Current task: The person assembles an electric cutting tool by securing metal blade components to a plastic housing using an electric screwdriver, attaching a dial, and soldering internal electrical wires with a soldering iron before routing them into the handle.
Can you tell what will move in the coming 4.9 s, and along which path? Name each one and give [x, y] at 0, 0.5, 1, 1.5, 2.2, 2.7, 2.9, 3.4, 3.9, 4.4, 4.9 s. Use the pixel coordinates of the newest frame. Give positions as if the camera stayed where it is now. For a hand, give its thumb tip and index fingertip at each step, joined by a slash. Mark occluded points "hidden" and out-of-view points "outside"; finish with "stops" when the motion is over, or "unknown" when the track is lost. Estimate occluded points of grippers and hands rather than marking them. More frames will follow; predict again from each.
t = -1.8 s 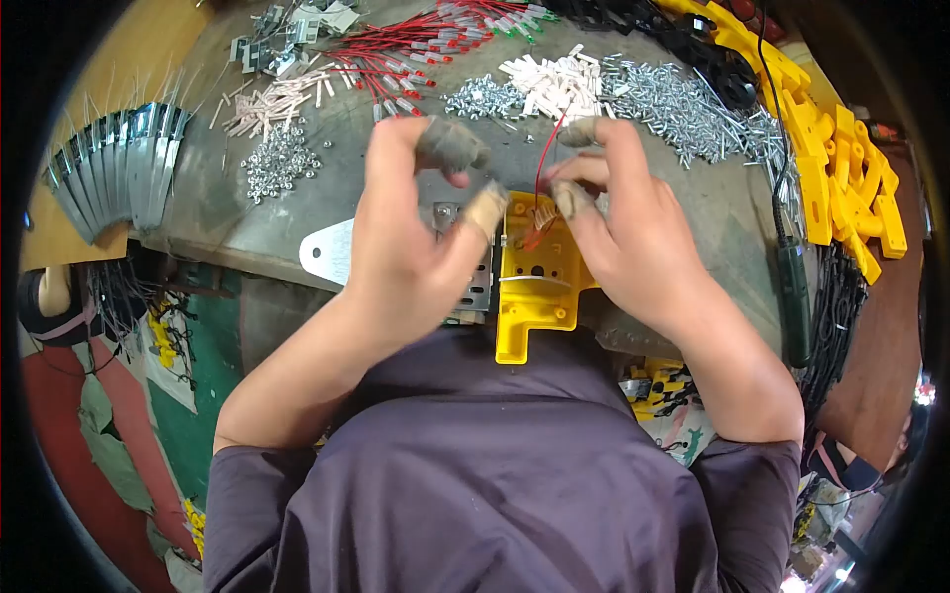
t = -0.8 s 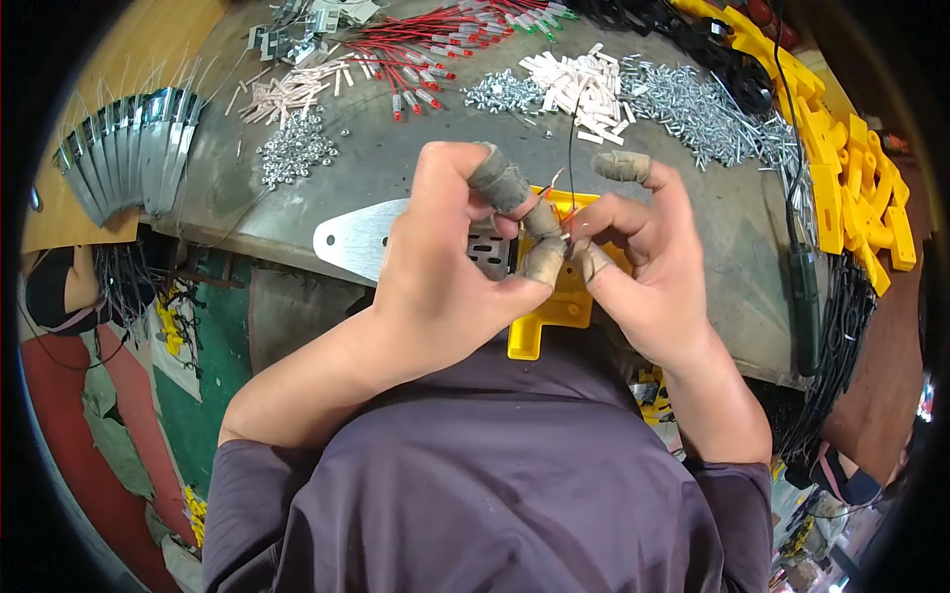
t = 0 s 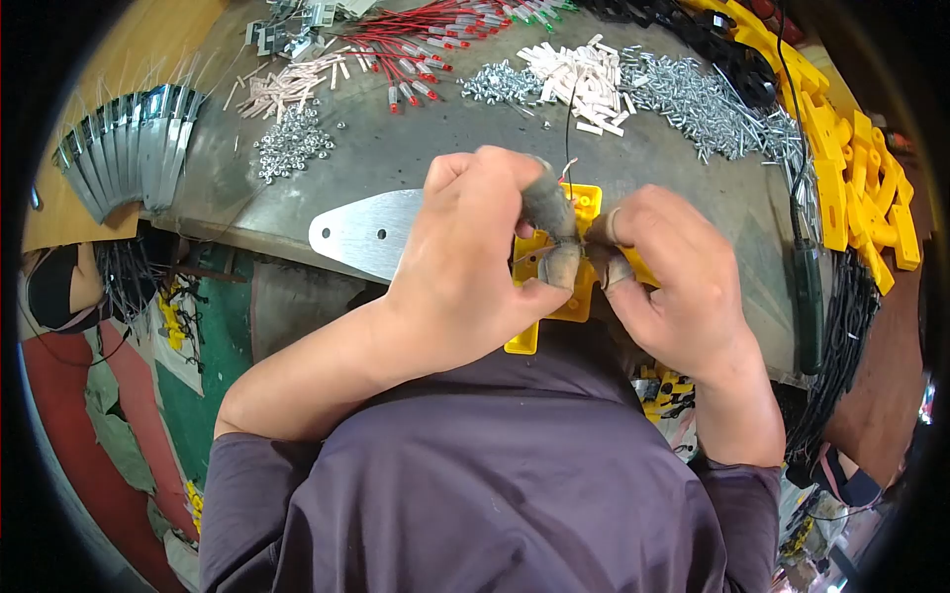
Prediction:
yellow tool housing with metal blade and wires: [534, 258] [555, 285] [558, 257] [564, 263] [566, 262] [587, 239] [585, 233] [516, 236] stops
black power cord: hidden hidden hidden hidden hidden hidden hidden [918, 360] [859, 337] [790, 350] [798, 325]
left hand: [539, 254]/[527, 193] [545, 247]/[546, 190] [527, 212]/[523, 173] [543, 226]/[532, 167] [532, 219]/[550, 189] [532, 238]/[546, 175] [530, 262]/[527, 175] [524, 269]/[465, 94] [640, 398]/[681, 344] [624, 319]/[649, 247] [592, 311]/[580, 229]
right hand: [614, 257]/[615, 217] [607, 247]/[604, 232] [612, 219]/[610, 194] [606, 231]/[599, 211] [589, 231]/[586, 222] [645, 251]/[628, 223] [826, 238]/[833, 223] [916, 366]/[915, 363] [899, 280]/[892, 244] [644, 354]/[671, 296] [688, 307]/[690, 288]

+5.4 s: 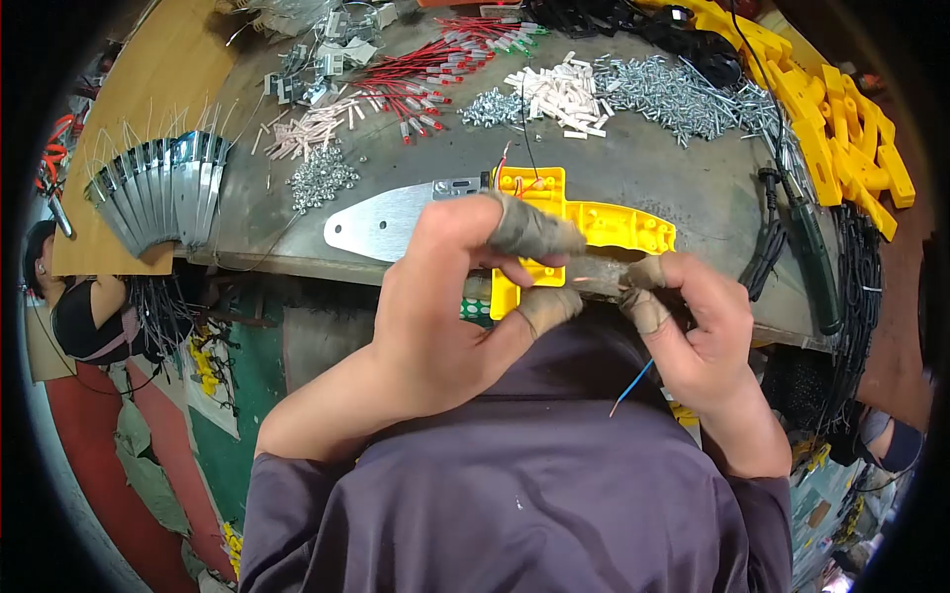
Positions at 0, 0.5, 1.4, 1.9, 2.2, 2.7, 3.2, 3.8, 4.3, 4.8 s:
yellow tool housing with metal blade and wires: [520, 193] [520, 193] [520, 193] [520, 193] [520, 193] [520, 193] [520, 193] [520, 193] [520, 193] [511, 226]
black power cord: [763, 259] [754, 258] [737, 246] [742, 214] [749, 223] [748, 226] [735, 234] [737, 236] [737, 242] [725, 217]
thin white insulating sleeve: hidden hidden hidden [418, 164] [486, 206] [505, 227] [552, 274] hidden hidden hidden
left hand: [554, 299]/[524, 249] [548, 286]/[545, 285] [322, 127]/[300, 100] [438, 167]/[392, 129] [514, 228]/[450, 171] [522, 254]/[480, 193] [549, 290]/[532, 210] [514, 290]/[512, 240] [523, 293]/[520, 274] [519, 220]/[496, 174]
right hand: [633, 297]/[639, 278] [603, 316]/[625, 304] [595, 282]/[598, 267] [612, 256]/[622, 241] [614, 272]/[625, 256] [608, 274]/[619, 255] [552, 327]/[570, 219] [573, 296]/[576, 281] [581, 305]/[580, 293] [589, 237]/[590, 226]

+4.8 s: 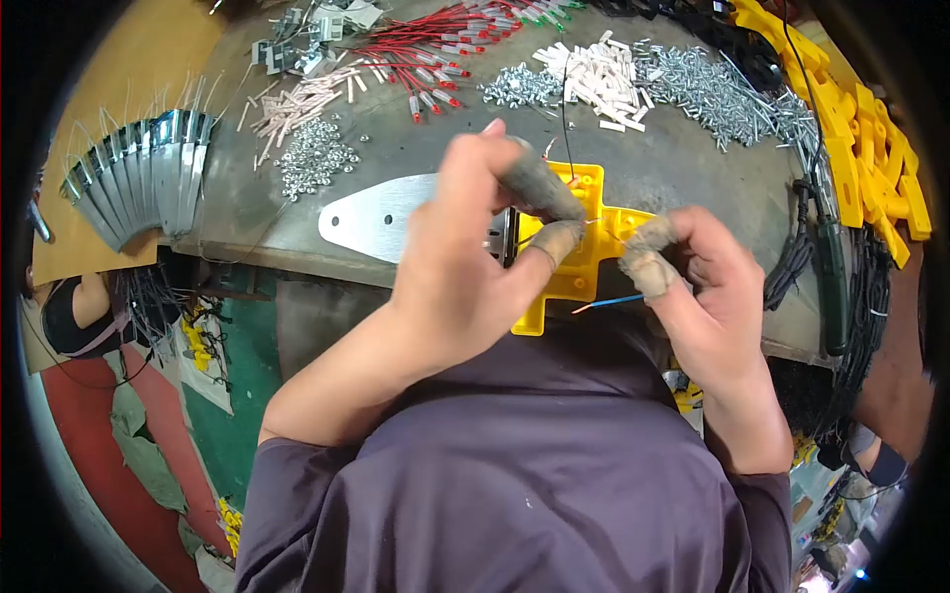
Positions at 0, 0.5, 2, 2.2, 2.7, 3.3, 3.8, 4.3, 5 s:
yellow tool housing with metal blade and wires: [561, 255] [538, 234] [574, 268] [550, 240] [555, 238] [557, 243] [563, 261] [466, 216] [579, 202]
black power cord: [787, 267] [773, 244] [777, 252] [781, 252] [786, 254] [786, 230] [784, 226] [801, 207] [803, 208]
thin white insulating sleeve: hidden hidden hidden hidden [655, 254] hidden hidden hidden [643, 227]
left hand: [556, 230]/[539, 180] [552, 231]/[527, 155] [544, 235]/[579, 190] [542, 235]/[574, 161] [547, 224]/[562, 150] [607, 144]/[591, 66] [605, 157]/[600, 66] [627, 193]/[683, 135] [627, 188]/[616, 106]
right hand: [638, 262]/[638, 249] [615, 246]/[608, 216] [602, 261]/[600, 231] [605, 251]/[610, 214] [646, 251]/[640, 209] [642, 187]/[680, 92] [643, 198]/[657, 100] [667, 194]/[675, 171] [686, 178]/[692, 154]

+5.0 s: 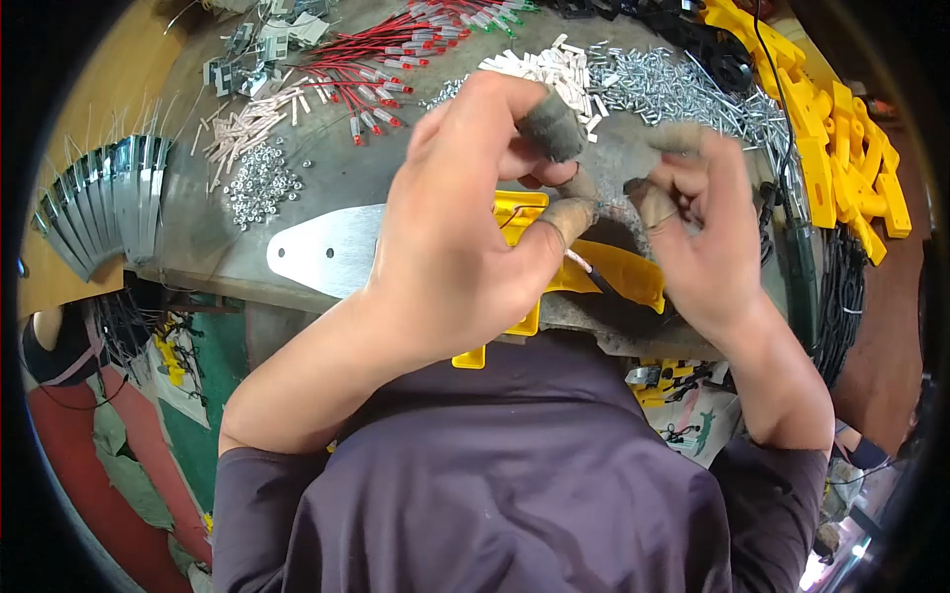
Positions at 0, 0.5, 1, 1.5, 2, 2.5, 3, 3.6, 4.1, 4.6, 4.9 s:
yellow tool housing with metal blade and wires: [517, 230] [389, 248] [526, 233] [375, 253] [372, 253] [375, 251] [529, 232] [516, 279] [481, 259] stops
black power cord: [764, 237] [767, 237] [768, 234] [770, 232] [768, 236] [772, 231] [776, 238] [776, 260] [735, 259] stops
thin white insulating sleeve: [579, 261] hidden hidden hidden hidden hidden hidden [588, 197] [577, 205] stops
soldering iron: hidden hidden hidden hidden hidden hidden hidden hidden outside outside [786, 2]
left hand: [564, 217]/[549, 130] [534, 200]/[590, 160] [559, 220]/[579, 141] [562, 221]/[580, 212] [542, 201]/[599, 149] [557, 202]/[603, 145] [554, 205]/[585, 135] [543, 181]/[541, 113] [385, 85]/[375, 42] [374, 92]/[377, 55] [399, 101]/[360, 60]
right hand: [633, 200]/[639, 175] [618, 221]/[615, 222] [629, 214]/[619, 205] [638, 213]/[614, 226] [633, 203]/[627, 182] [628, 234]/[626, 211] [635, 217]/[636, 198] [683, 295]/[670, 241] [686, 180]/[660, 122] outside unknown

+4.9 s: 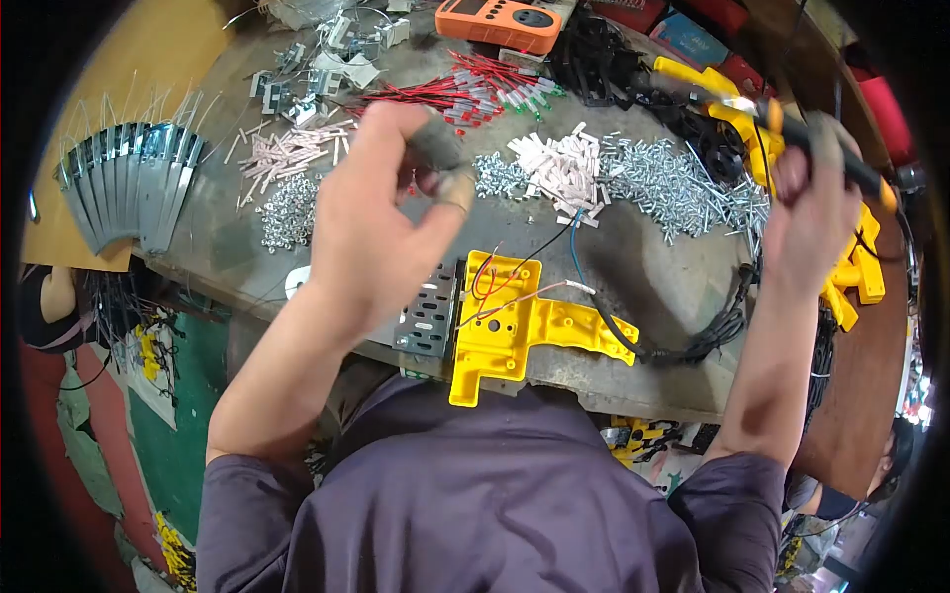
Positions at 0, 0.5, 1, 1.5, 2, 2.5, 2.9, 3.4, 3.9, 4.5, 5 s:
soldering iron: [779, 122] [746, 245] [741, 245] [739, 246] [728, 269] [673, 271] [666, 274] [674, 279] [694, 346] [689, 355] [688, 356]
solder wire: hidden [527, 190] [529, 192] [533, 194] [446, 234] [442, 245] [445, 245] [447, 248] [459, 303] stops
left hand: [455, 181]/[431, 139] [471, 206]/[450, 172] [472, 205]/[453, 175] [477, 207]/[467, 174] [386, 245]/[343, 218] [385, 258]/[352, 238] [392, 259]/[359, 241] [402, 274]/[363, 258] [419, 312]/[368, 303] [419, 313]/[365, 305] [424, 313]/[380, 298]
right hand: [821, 129]/[806, 118] [813, 266]/[805, 235] [810, 265]/[801, 233] [807, 265]/[798, 235] [811, 289]/[788, 251] [759, 294]/[752, 245] [756, 300]/[748, 247] [768, 305]/[752, 258] [776, 381]/[783, 347] [770, 402]/[768, 336] [774, 403]/[768, 341]

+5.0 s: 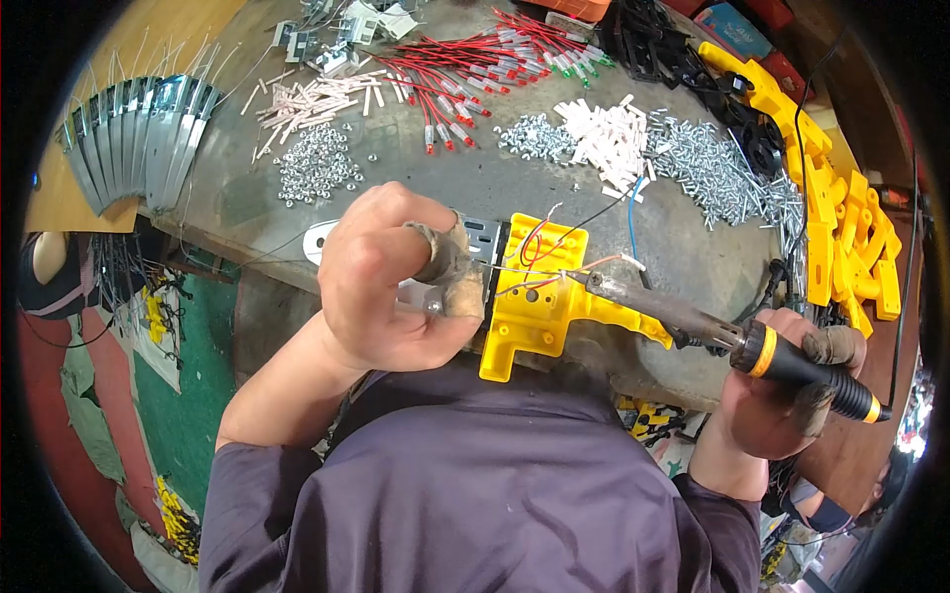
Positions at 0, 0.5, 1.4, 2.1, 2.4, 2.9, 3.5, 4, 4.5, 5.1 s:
yellow tool housing with metal blade and wires: [527, 289] [527, 289] [527, 289] [551, 295] [547, 294] [482, 257] [542, 313] [544, 311] [546, 308] [549, 318]
black power cord: [763, 301] [763, 301] [763, 301] [763, 301] [763, 301] [787, 318] [749, 330] [703, 358] stops
thin white insulating sleeve: [632, 261] [632, 261] [632, 261] [632, 261] [632, 261] [600, 274] [559, 291] [555, 328] stops
soldering iron: [748, 347] [747, 348] [769, 347] [765, 15] [752, 30] stops
solder wire: [512, 270] [509, 261] hidden [395, 146] stops
thick white insulating sleeve: hidden hidden hidden hidden hidden hidden hidden hidden [613, 188] [615, 219]
left hand: [467, 277]/[425, 256] [454, 256]/[418, 234] [460, 132]/[464, 92] [557, 273]/[565, 258] [557, 279]/[558, 269] [610, 321]/[650, 311] [533, 294]/[541, 263] [558, 259]/[545, 216] [542, 256]/[544, 225] [537, 254]/[547, 219]
right hand: [821, 404]/[816, 340] [822, 422]/[826, 350] [839, 391]/[831, 358] [784, 22]/[766, 21] [740, 101]/[716, 103] [666, 316]/[668, 270] [604, 296]/[603, 280] [652, 251]/[659, 206] [638, 200]/[633, 184] [632, 226]/[625, 202]

